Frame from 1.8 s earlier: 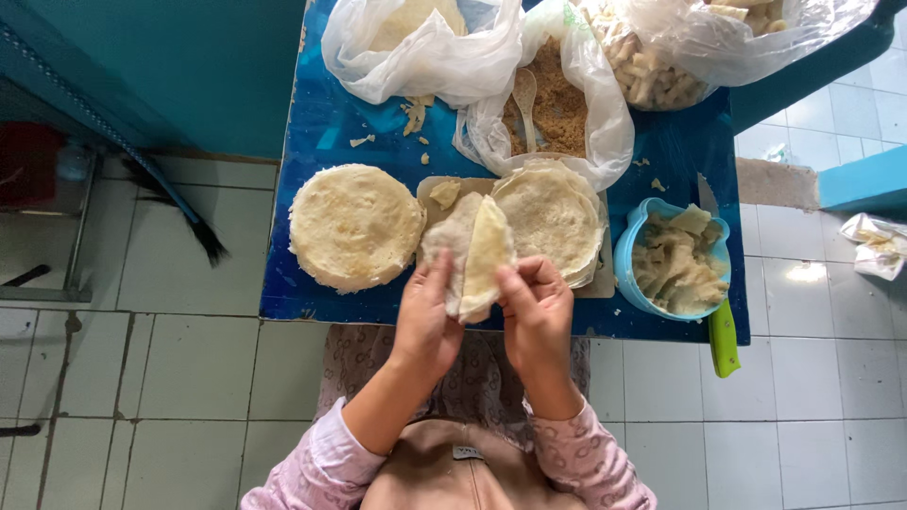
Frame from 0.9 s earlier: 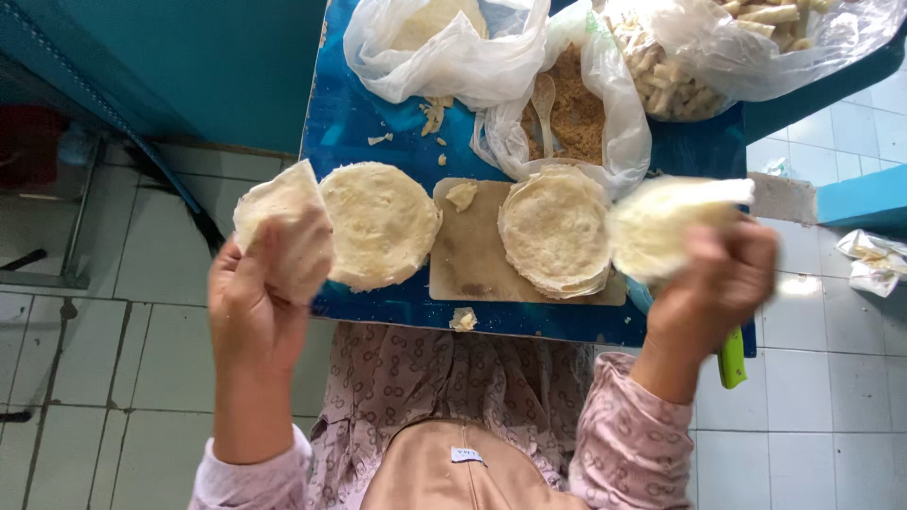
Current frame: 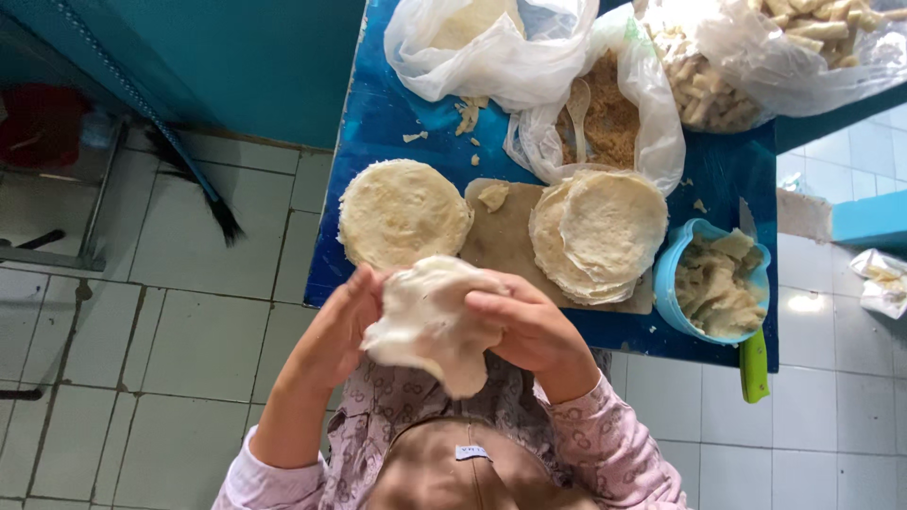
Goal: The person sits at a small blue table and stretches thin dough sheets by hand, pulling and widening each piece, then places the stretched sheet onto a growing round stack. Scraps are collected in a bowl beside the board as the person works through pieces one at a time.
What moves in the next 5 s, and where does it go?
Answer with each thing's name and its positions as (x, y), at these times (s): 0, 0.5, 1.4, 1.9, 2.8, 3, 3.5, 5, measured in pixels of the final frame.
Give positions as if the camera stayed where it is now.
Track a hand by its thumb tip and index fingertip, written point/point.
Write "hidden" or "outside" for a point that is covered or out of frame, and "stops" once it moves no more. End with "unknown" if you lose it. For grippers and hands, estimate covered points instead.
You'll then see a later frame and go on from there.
thin round dough sheet: (437, 320) (409, 229) (401, 221) stops
thin round dough sheet: (612, 227) (612, 227) (618, 216) (542, 249) (523, 239) (522, 242) (513, 258) (513, 260)
left hand: (374, 273)/(415, 272) (374, 212)/(370, 216) (474, 250)/(474, 227) (493, 256)/(509, 239) (494, 273)/(488, 255) (501, 276)/(500, 263) (501, 288)/(501, 284) (489, 277)/(490, 260)
right hand: (479, 296)/(442, 276) (455, 207)/(455, 208) (574, 230)/(580, 230) (534, 291)/(538, 274) (510, 298)/(515, 293) (520, 294)/(518, 293) (523, 292)/(522, 292) (518, 273)/(516, 264)

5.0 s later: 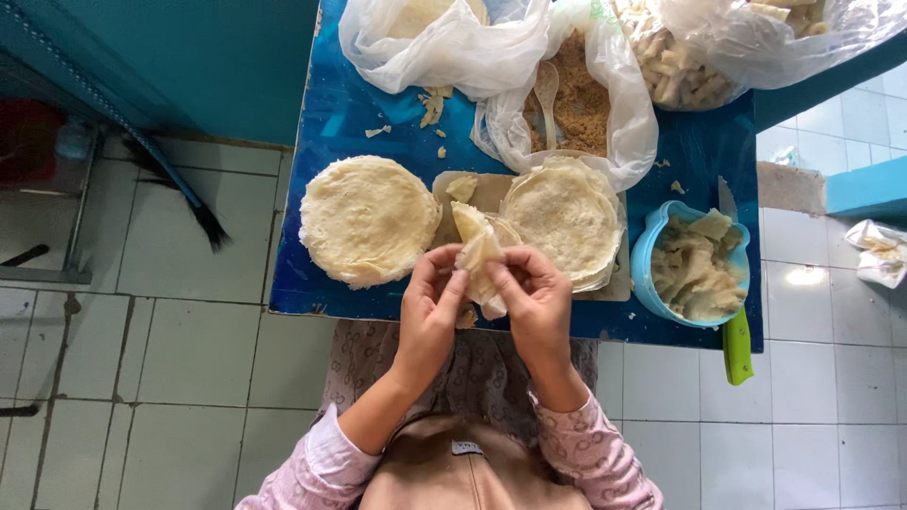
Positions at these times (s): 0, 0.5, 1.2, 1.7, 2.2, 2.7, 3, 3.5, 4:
thin round dough sheet: (483, 252) (483, 263) (506, 267) (482, 257) (475, 262) (467, 258) (469, 254) (473, 247) (473, 263)
left hand: (463, 270)/(465, 252) (470, 280)/(469, 271) (445, 271)/(451, 251) (448, 255)/(453, 240) (455, 254)/(463, 240) (454, 277)/(464, 259) (447, 283)/(463, 266) (478, 299)/(478, 284) (473, 295)/(473, 283)
right hand: (494, 264)/(491, 255) (488, 277)/(492, 259) (538, 263)/(539, 245) (541, 274)/(548, 258) (517, 293)/(547, 260) (491, 317)/(502, 291) (496, 304)/(503, 292) (501, 297)/(506, 294) (510, 277)/(506, 277)

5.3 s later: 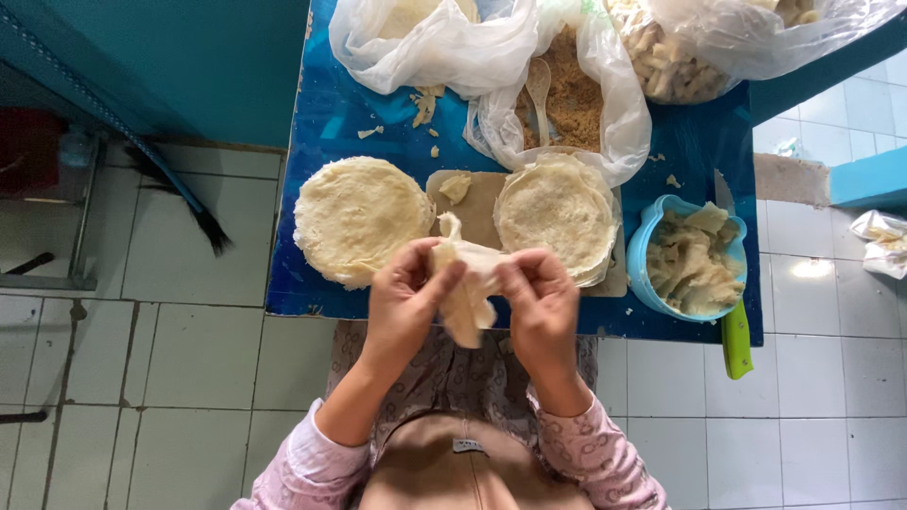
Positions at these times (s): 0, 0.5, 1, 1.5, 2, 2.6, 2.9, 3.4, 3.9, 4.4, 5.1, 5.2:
thin round dough sheet: (465, 283) (466, 288) (458, 278) (412, 262) (340, 239) (473, 248) (429, 267) (389, 249) (359, 212) (356, 215) (364, 218) (364, 218)
thin round dough sheet: hidden hidden hidden (493, 272) (588, 266) (556, 223) stops
left hand: (455, 265)/(450, 246) (455, 278)/(455, 268) (429, 262)/(438, 249) (365, 257)/(373, 242) (306, 229)/(318, 221) (407, 210)/(482, 201) (388, 244)/(438, 205) (344, 243)/(351, 234) (317, 191)/(316, 184) (305, 199)/(299, 182) (387, 231)/(361, 169) (383, 225)/(352, 164)
right hand: (507, 268)/(506, 267) (483, 261)/(484, 256) (517, 256)/(510, 247) (519, 255)/(507, 242) (617, 253)/(611, 234) (470, 325)/(452, 291) (491, 262)/(496, 231) (453, 225)/(443, 211) (406, 174)/(403, 166) (401, 189)/(406, 162) (444, 285)/(438, 274) (497, 277)/(506, 256)

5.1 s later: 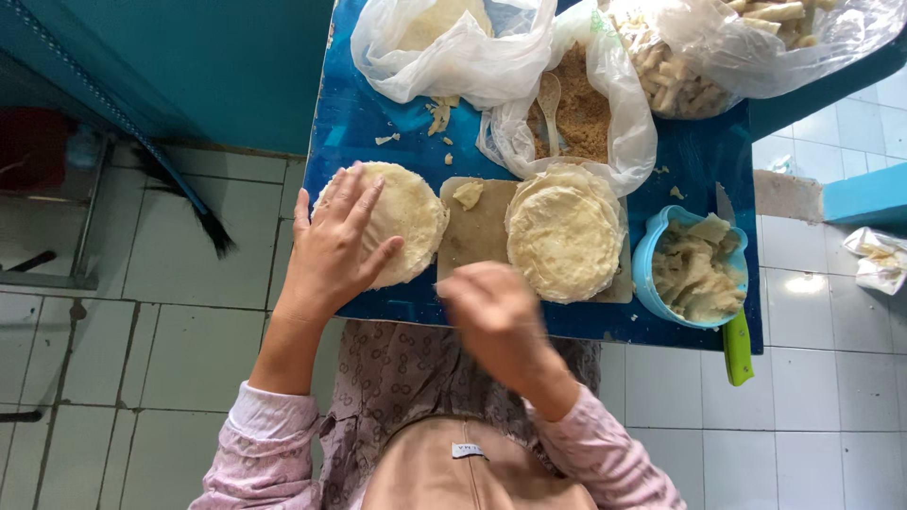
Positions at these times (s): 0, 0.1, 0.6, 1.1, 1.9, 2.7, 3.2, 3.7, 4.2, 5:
thin round dough sheet: (564, 237) (564, 237) (533, 250) (531, 249) (526, 245) (524, 246) (517, 257) (500, 275) (489, 279) (455, 237)
left hand: (399, 238)/(375, 177) (396, 232)/(368, 172) (515, 269)/(515, 249) (491, 258)/(501, 256) (494, 275)/(495, 271) (491, 280)/(482, 269) (494, 274)/(492, 247) (483, 267)/(490, 255) (488, 258)/(478, 253) (457, 219)/(447, 219)
right hand: (454, 291)/(449, 280) (505, 284)/(515, 265) (530, 258)/(523, 261) (521, 255)/(516, 256) (516, 274)/(511, 274) (511, 266)/(517, 248) (508, 268)/(504, 263) (500, 266)/(510, 242) (521, 257)/(508, 244) (687, 235)/(681, 223)

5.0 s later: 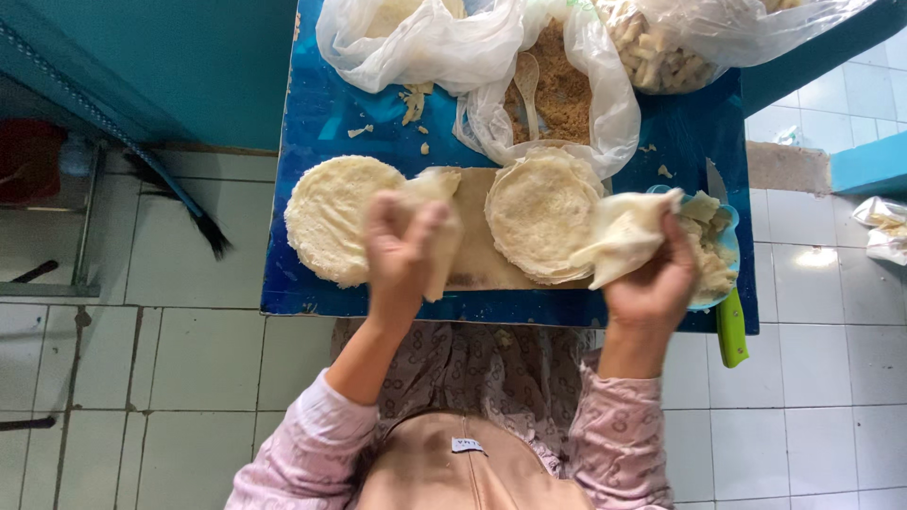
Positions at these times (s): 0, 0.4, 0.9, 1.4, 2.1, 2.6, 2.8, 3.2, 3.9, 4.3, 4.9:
thin round dough sheet: (429, 227) (461, 252) (394, 270) (345, 213) (346, 212) stops
thin round dough sheet: (625, 235) (512, 224) (502, 221) (502, 221) (502, 221) (492, 230) (494, 231) (477, 279) (429, 245) (415, 250) (413, 251)
left hand: (437, 208)/(428, 209) (432, 213)/(489, 225) (391, 263)/(412, 234) (316, 194)/(315, 193) (371, 216)/(350, 175) (390, 230)/(351, 183) (392, 244)/(379, 228) (465, 275)/(470, 258) (391, 250)/(414, 230) (374, 246)/(398, 225) (368, 249)/(392, 231)
right hand: (677, 213)/(671, 201) (491, 274)/(485, 252) (449, 246)/(442, 244) (386, 174)/(391, 170) (385, 165)/(390, 162) (495, 264)/(469, 248) (502, 268)/(490, 257) (497, 274)/(497, 263) (512, 377)/(510, 367) (503, 310)/(502, 300) (539, 323)/(535, 315)

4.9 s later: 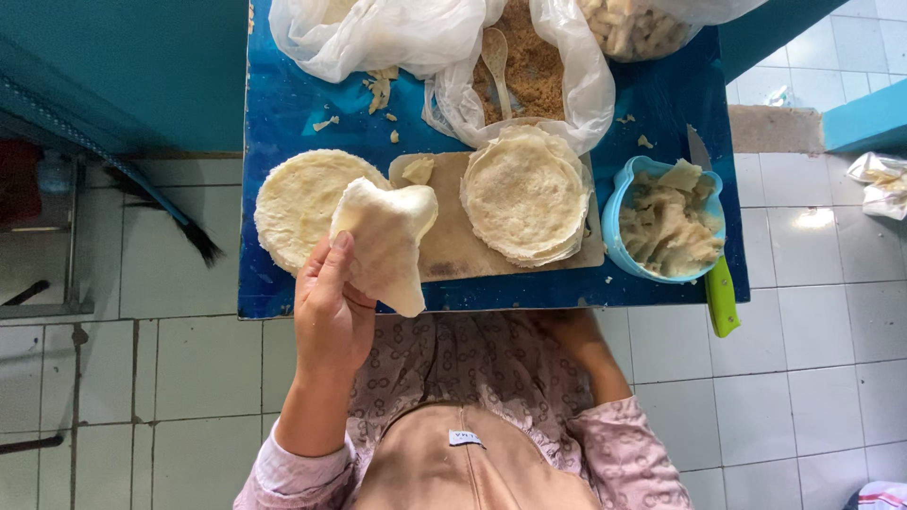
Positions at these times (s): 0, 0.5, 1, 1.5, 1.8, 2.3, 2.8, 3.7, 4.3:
thin round dough sheet: (385, 241) (425, 284) (464, 241) (463, 256) (465, 276) (464, 273) (460, 275) (466, 277) (458, 263)
left hand: (342, 242)/(366, 222) (395, 269)/(417, 252) (439, 268)/(448, 231) (448, 283)/(449, 267) (457, 294)/(455, 274) (453, 294)/(454, 275) (445, 293)/(449, 274) (449, 284)/(444, 281) (427, 269)/(429, 251)
right hand: (531, 306)/(526, 298) (473, 232)/(462, 221) (463, 289)/(470, 266) (472, 277)/(477, 267) (479, 278)/(479, 272) (476, 284)/(477, 280) (473, 279)/(471, 268) (481, 265)/(479, 260) (499, 250)/(494, 244)

